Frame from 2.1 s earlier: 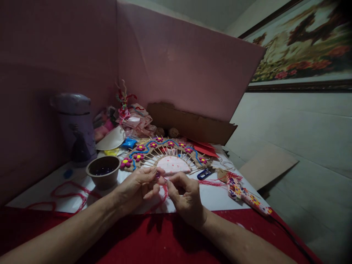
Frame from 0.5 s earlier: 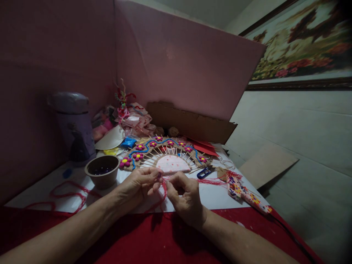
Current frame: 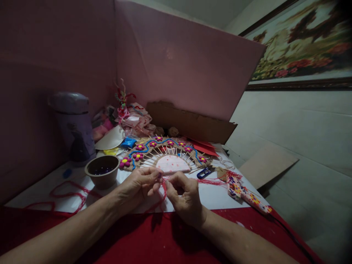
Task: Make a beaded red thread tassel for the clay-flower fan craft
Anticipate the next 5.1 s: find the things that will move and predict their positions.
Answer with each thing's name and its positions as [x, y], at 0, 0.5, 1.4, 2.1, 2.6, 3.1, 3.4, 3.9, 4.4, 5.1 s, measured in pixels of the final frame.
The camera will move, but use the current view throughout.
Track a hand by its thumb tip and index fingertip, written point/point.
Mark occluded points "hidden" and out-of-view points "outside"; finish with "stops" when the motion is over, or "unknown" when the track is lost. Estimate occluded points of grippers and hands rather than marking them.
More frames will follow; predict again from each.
red thread bundle: [163, 187] [164, 187] [164, 187] [164, 189] [164, 196] [162, 188] [163, 188] [158, 187] [161, 186] [163, 188]
left hand: [163, 173]/[162, 173] [163, 174]/[162, 174] [165, 175]/[161, 173] [165, 175]/[163, 174] [163, 173]/[162, 173] [159, 172]/[159, 167] [162, 170]/[162, 170] [163, 168]/[155, 179] [158, 165]/[158, 168] [162, 170]/[161, 172]
right hand: [167, 185]/[169, 192] [167, 185]/[169, 192] [167, 185]/[169, 192] [164, 183]/[165, 186] [163, 185]/[164, 184] [165, 181]/[164, 184] [165, 181]/[164, 184] [162, 182]/[161, 183] [166, 182]/[167, 187] [165, 184]/[166, 188]

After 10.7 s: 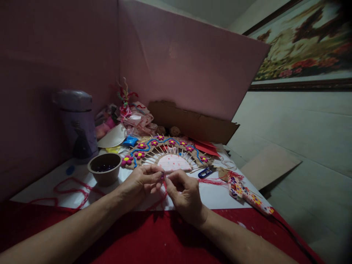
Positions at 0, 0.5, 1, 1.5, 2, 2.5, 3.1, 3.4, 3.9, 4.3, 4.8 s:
red thread bundle: [165, 187] [164, 188] [165, 187] [165, 187] [165, 190] [165, 188] [165, 188] [165, 188] [163, 196] [164, 190] [163, 189]
right hand: [166, 181]/[168, 187] [166, 181]/[165, 181] [166, 180]/[165, 183] [166, 180]/[165, 181] [165, 181]/[164, 181] [166, 180]/[165, 182] [166, 180]/[165, 181] [166, 181]/[165, 181] [164, 182]/[162, 176] [164, 176]/[162, 176] [168, 171]/[164, 177]

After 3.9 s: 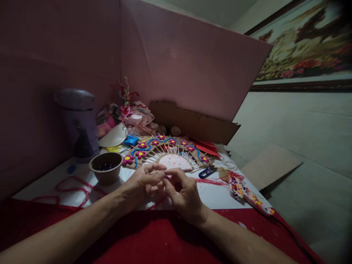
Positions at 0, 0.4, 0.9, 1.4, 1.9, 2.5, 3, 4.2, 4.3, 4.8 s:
left hand: [166, 174]/[164, 167] [164, 172]/[163, 170] [165, 170]/[163, 171] [166, 168]/[167, 180] [167, 171]/[169, 178] [166, 174]/[166, 178] stops
right hand: [165, 182]/[163, 175] [166, 176]/[163, 175] [169, 171]/[166, 177] [166, 179]/[163, 176] [166, 180]/[167, 169] [169, 176]/[166, 178] [168, 178]/[166, 175] [169, 177]/[166, 178] [169, 177]/[166, 178] [169, 180]/[167, 173]

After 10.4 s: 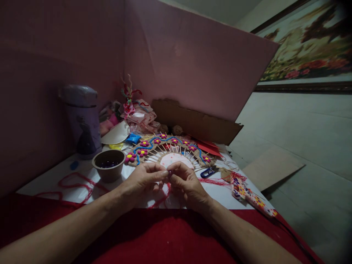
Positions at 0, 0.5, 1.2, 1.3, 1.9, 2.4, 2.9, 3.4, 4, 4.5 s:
small purple bead: [170, 172] [170, 173] [168, 173] [168, 173] [166, 173] [166, 173] [164, 171] [152, 176] hidden hidden
left hand: [170, 173]/[166, 175] [170, 172]/[165, 176] [168, 173]/[166, 175] [168, 173]/[166, 174] [168, 175]/[166, 172] [169, 174]/[166, 170] [167, 170]/[164, 170] [165, 165]/[161, 171] [169, 167]/[160, 177] [169, 165]/[157, 180]
right hand: [171, 175]/[171, 172] [171, 175]/[170, 172] [166, 179]/[166, 167] [167, 178]/[166, 169] [170, 175]/[168, 177] [169, 176]/[168, 177] [170, 174]/[169, 178] [172, 173]/[170, 176] [169, 176]/[167, 176] [168, 178]/[166, 181]

